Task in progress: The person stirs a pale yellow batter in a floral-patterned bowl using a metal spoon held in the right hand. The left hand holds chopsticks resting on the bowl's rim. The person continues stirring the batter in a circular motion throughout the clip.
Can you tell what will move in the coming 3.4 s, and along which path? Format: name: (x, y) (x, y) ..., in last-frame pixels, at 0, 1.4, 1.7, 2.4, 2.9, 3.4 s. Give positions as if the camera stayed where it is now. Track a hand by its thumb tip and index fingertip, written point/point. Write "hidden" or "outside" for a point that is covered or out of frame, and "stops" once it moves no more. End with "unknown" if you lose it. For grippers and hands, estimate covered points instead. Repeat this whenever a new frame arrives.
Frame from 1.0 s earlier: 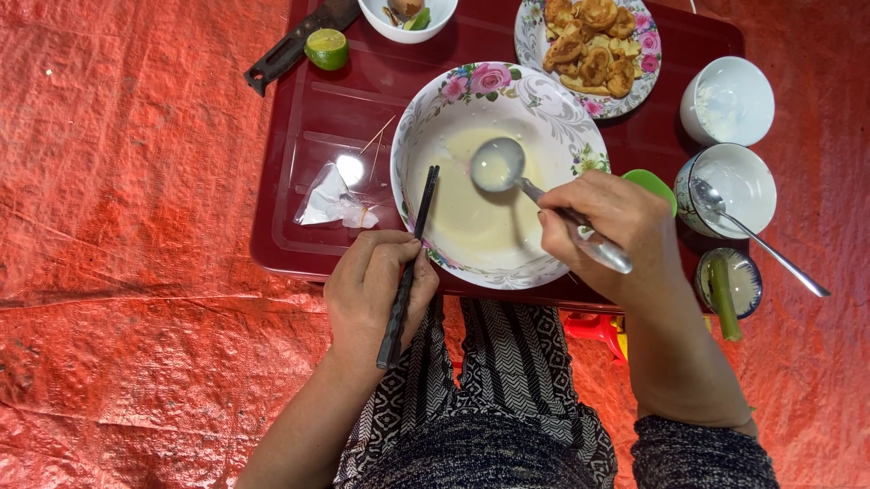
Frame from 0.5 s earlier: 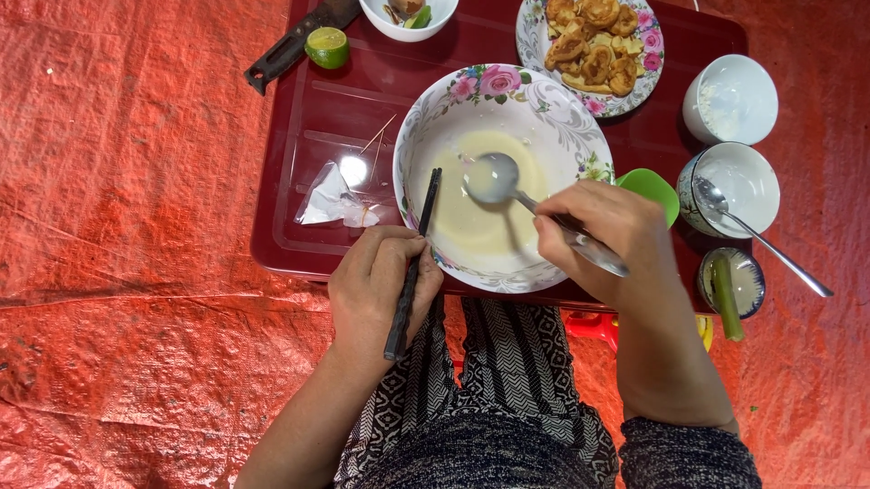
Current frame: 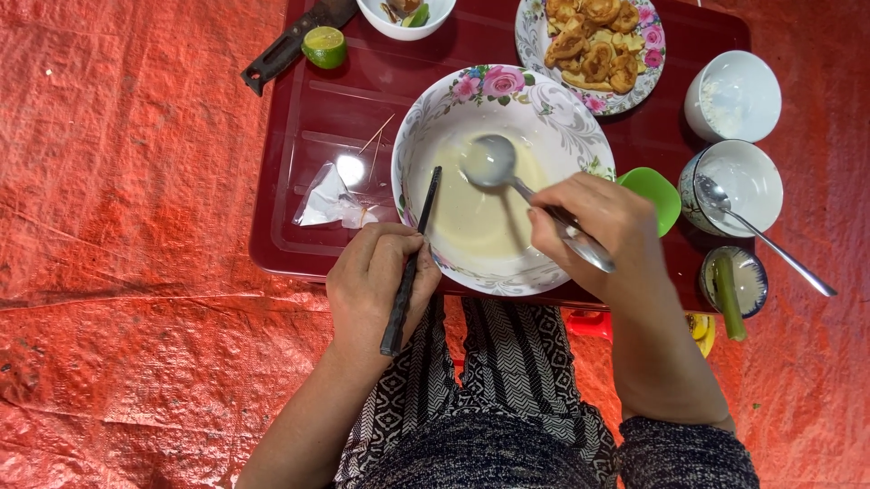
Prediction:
metal ladle spoon: (534, 200) (562, 203) (604, 264) (593, 260) (517, 202) (602, 241)
right hand: (529, 203)/(532, 213) (561, 208)/(561, 206) (609, 261)/(598, 265) (591, 274)/(592, 271) (527, 221)/(525, 217) (608, 248)/(600, 254)

